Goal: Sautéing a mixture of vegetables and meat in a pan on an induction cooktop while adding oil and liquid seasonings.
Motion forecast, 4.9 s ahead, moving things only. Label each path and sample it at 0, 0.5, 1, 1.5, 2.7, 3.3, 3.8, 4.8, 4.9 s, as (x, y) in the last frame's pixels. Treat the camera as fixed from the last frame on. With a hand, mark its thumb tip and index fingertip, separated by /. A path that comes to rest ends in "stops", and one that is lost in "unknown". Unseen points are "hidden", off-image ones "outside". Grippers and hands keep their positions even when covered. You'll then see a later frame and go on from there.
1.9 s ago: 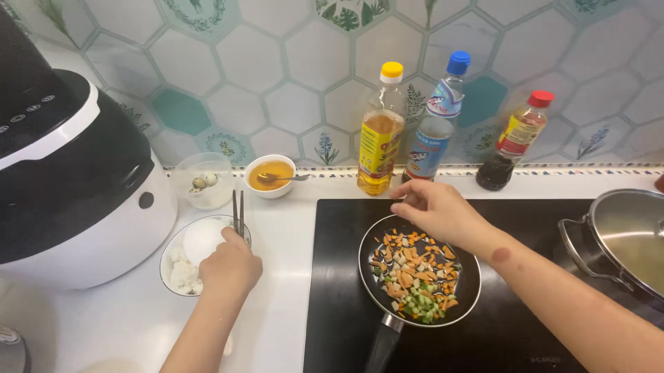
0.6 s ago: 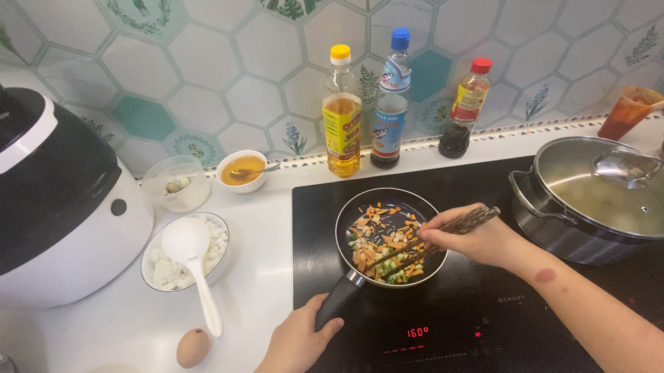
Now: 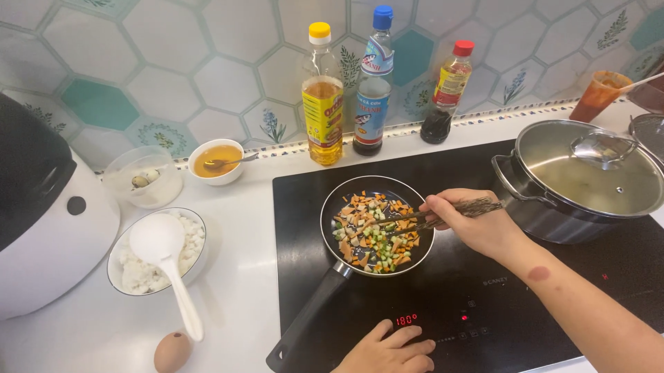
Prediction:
pair of dark wooden chopsticks: (438, 216) (409, 220) (430, 195) (418, 214) (395, 225) (417, 228) (442, 237) (427, 201) (414, 199)
left hand: (423, 372)/(420, 366) (325, 329)/(308, 300) (323, 315)/(299, 317) (321, 310)/(297, 317) (318, 309)/(295, 313) (314, 304)/(294, 310) stops
right hand: (432, 201)/(423, 208) (402, 219)/(399, 217) (424, 189)/(422, 189) (415, 201)/(407, 207) (390, 215)/(385, 218) (413, 209)/(407, 221) (432, 217)/(426, 237) (417, 192)/(414, 195) (407, 192)/(404, 194)

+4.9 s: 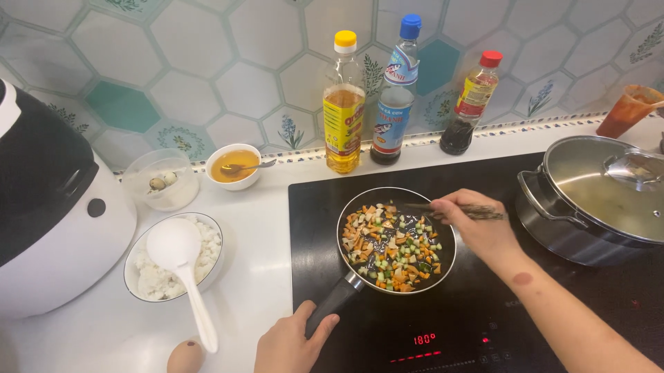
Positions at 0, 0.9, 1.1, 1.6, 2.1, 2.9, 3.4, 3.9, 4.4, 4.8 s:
pair of dark wooden chopsticks: (446, 211) (435, 232) (462, 220) (457, 245) (455, 257) (428, 224) (451, 212) (475, 213) (432, 241) (432, 219)
right hand: (439, 204)/(434, 206) (435, 211)/(424, 223) (467, 202)/(458, 209) (457, 227)/(447, 238) (447, 239)/(440, 251) (421, 216)/(417, 221) (440, 208)/(437, 208) (472, 202)/(464, 208) (430, 235)/(424, 239) (424, 213)/(421, 218)

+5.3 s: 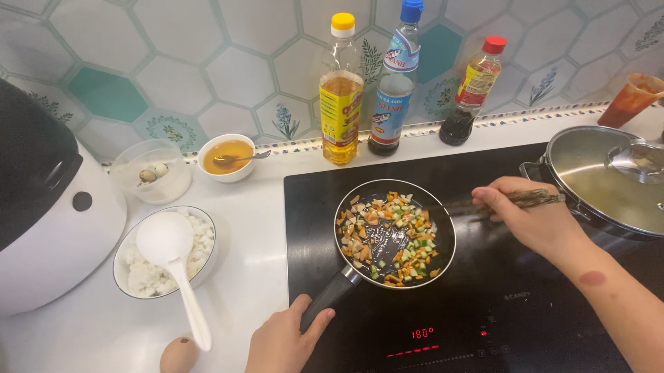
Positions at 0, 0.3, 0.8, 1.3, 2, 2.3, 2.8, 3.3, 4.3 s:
pair of dark wooden chopsticks: (495, 205) (455, 251) (429, 220) (458, 201) (484, 215) (444, 247) (434, 219) (415, 219) (445, 226)
right hand: (481, 193)/(479, 201) (446, 231)/(436, 245) (428, 207)/(419, 212) (446, 193)/(443, 196) (468, 208)/(469, 213) (441, 235)/(433, 242) (429, 206)/(420, 211) (415, 198)/(408, 212) (441, 213)/(440, 218)

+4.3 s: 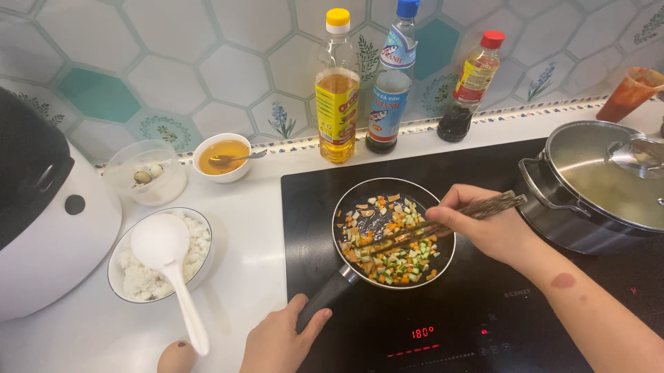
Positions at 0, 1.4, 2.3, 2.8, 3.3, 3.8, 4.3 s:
pair of dark wooden chopsticks: (441, 225) (484, 231) (460, 207) (447, 210) (436, 231) (477, 237) (489, 254)
right hand: (436, 212)/(436, 217) (477, 211)/(476, 223) (451, 205)/(451, 205) (444, 200)/(438, 203) (435, 219)/(429, 225) (476, 219)/(470, 234) (463, 232)/(471, 253)

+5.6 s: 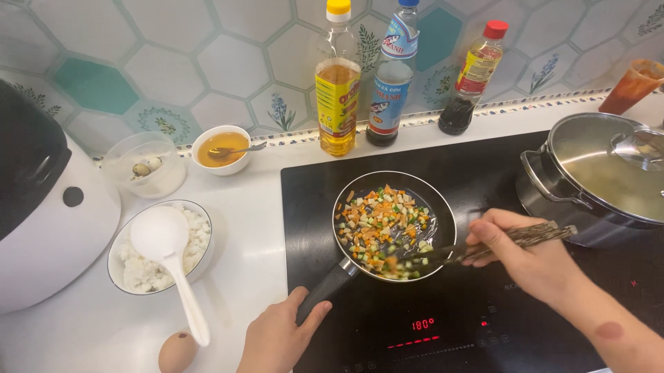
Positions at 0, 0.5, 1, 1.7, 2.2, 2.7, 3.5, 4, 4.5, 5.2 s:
pair of dark wooden chopsticks: (490, 247) (475, 203) (438, 212) (439, 204) (422, 217) (436, 193) (464, 197) (474, 211) (476, 240) (459, 219)
right hand: (481, 227)/(472, 241) (465, 197)/(462, 198) (440, 206)/(434, 209) (435, 190)/(429, 197) (423, 206)/(417, 213) (429, 182)/(426, 189) (459, 195)/(457, 194) (471, 203)/(465, 209) (471, 229)/(464, 240) (458, 211)/(451, 214)

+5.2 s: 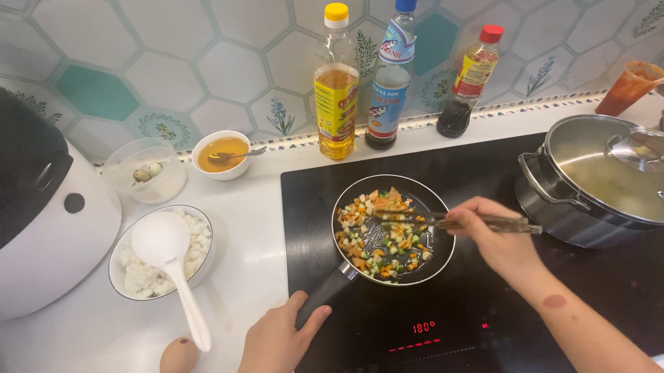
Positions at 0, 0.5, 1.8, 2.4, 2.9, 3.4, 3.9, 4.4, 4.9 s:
pair of dark wooden chopsticks: (459, 222) (427, 244) (425, 227) (461, 223) (500, 219) (469, 207) (410, 230) (425, 224) (467, 209)
right hand: (458, 213)/(451, 217) (425, 231)/(418, 239) (422, 220)/(420, 224) (461, 209)/(453, 217) (486, 205)/(487, 215) (466, 196)/(459, 200) (408, 222)/(403, 227) (423, 215)/(418, 221) (461, 207)/(466, 206)

